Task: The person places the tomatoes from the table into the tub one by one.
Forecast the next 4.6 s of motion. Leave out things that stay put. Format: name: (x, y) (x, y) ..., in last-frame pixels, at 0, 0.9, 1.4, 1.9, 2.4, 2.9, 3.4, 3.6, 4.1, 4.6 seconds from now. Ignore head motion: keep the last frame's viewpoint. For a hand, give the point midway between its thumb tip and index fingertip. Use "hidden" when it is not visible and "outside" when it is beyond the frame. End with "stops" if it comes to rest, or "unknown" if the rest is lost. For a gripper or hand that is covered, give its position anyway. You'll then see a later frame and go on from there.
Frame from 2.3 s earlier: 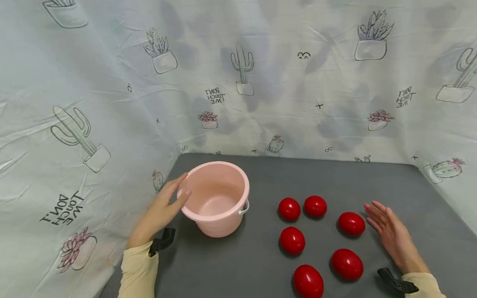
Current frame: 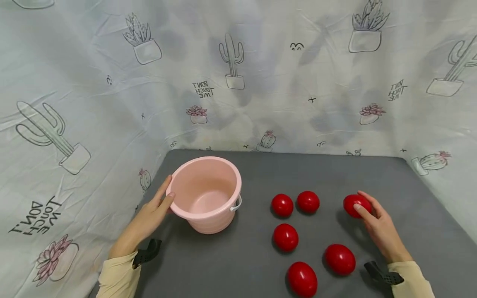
red tomato: (357, 205) (342, 146) (320, 127) (301, 117) (274, 110) (242, 120) (217, 135) (212, 142) (209, 149) (200, 160)
right hand: (355, 199) (339, 139) (317, 118) (298, 106) (270, 99) (237, 109) (210, 127) (205, 135) (200, 141) (188, 157)

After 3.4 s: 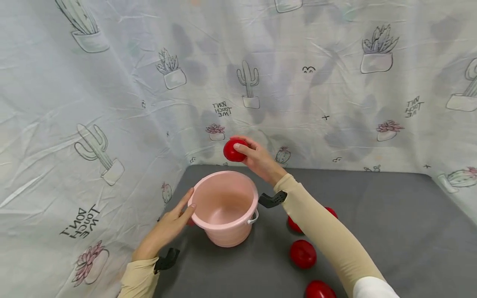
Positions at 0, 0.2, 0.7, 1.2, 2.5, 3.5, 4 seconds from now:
red tomato: (236, 150) (232, 156) (228, 162) (219, 174) (218, 193) (231, 208) (231, 208)
right hand: (230, 142) (225, 149) (220, 155) (210, 170) (208, 196) (221, 162) (292, 141)

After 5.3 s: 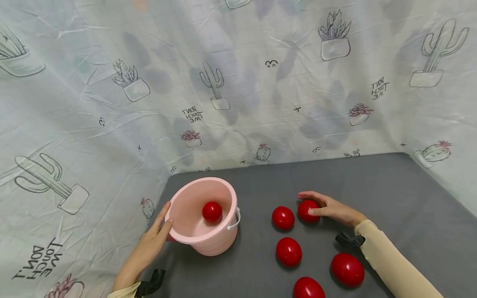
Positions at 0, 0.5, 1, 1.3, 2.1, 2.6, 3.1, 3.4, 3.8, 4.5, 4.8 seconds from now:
red tomato: (309, 211) (309, 211) (309, 210) (308, 210) (309, 198) (304, 162) (274, 141) (252, 139) (224, 141) (191, 166) (190, 173)
right hand: (304, 203) (303, 206) (301, 209) (299, 209) (303, 195) (296, 160) (265, 137) (241, 135) (213, 134) (179, 161) (177, 169)

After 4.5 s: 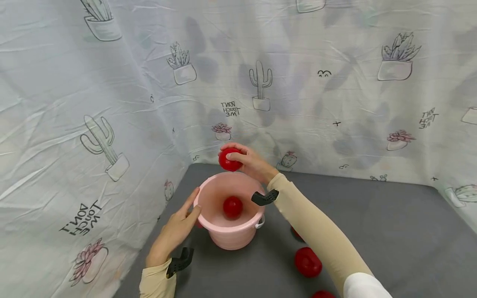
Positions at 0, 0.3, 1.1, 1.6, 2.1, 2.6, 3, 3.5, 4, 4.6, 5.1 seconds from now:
red tomato: (231, 159) (227, 165) (223, 181) (223, 183) (224, 199) (243, 223) stops
right hand: (221, 152) (216, 159) (212, 180) (211, 185) (211, 204) (208, 201) (211, 185) (281, 160) (338, 205) (365, 260) (367, 278)

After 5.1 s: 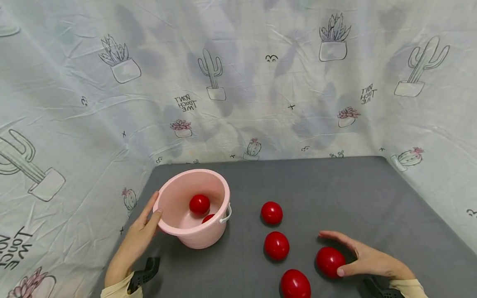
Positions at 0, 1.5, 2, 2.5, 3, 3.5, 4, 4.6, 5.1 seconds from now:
red tomato: (331, 262) (338, 225) (343, 221) (326, 195) (309, 167) (273, 153) (258, 147) (228, 149) (213, 152)
right hand: (328, 251) (336, 221) (342, 216) unknown

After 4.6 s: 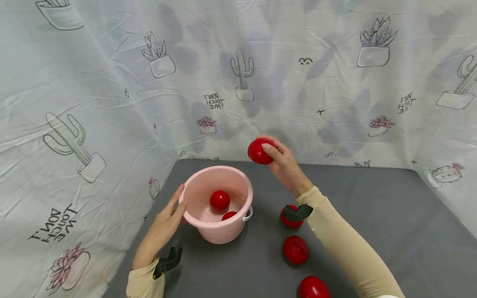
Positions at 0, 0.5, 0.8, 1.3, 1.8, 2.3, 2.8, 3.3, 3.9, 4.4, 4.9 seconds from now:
red tomato: (262, 151) (246, 153) (235, 161) (229, 168) (227, 178) (227, 180) (225, 179) (219, 187) (214, 192) (208, 214) (208, 214)
right hand: (258, 142) (242, 145) (230, 154) (220, 164) (217, 175) (217, 180) (214, 180) (208, 189) (203, 195) (199, 186) (226, 146)

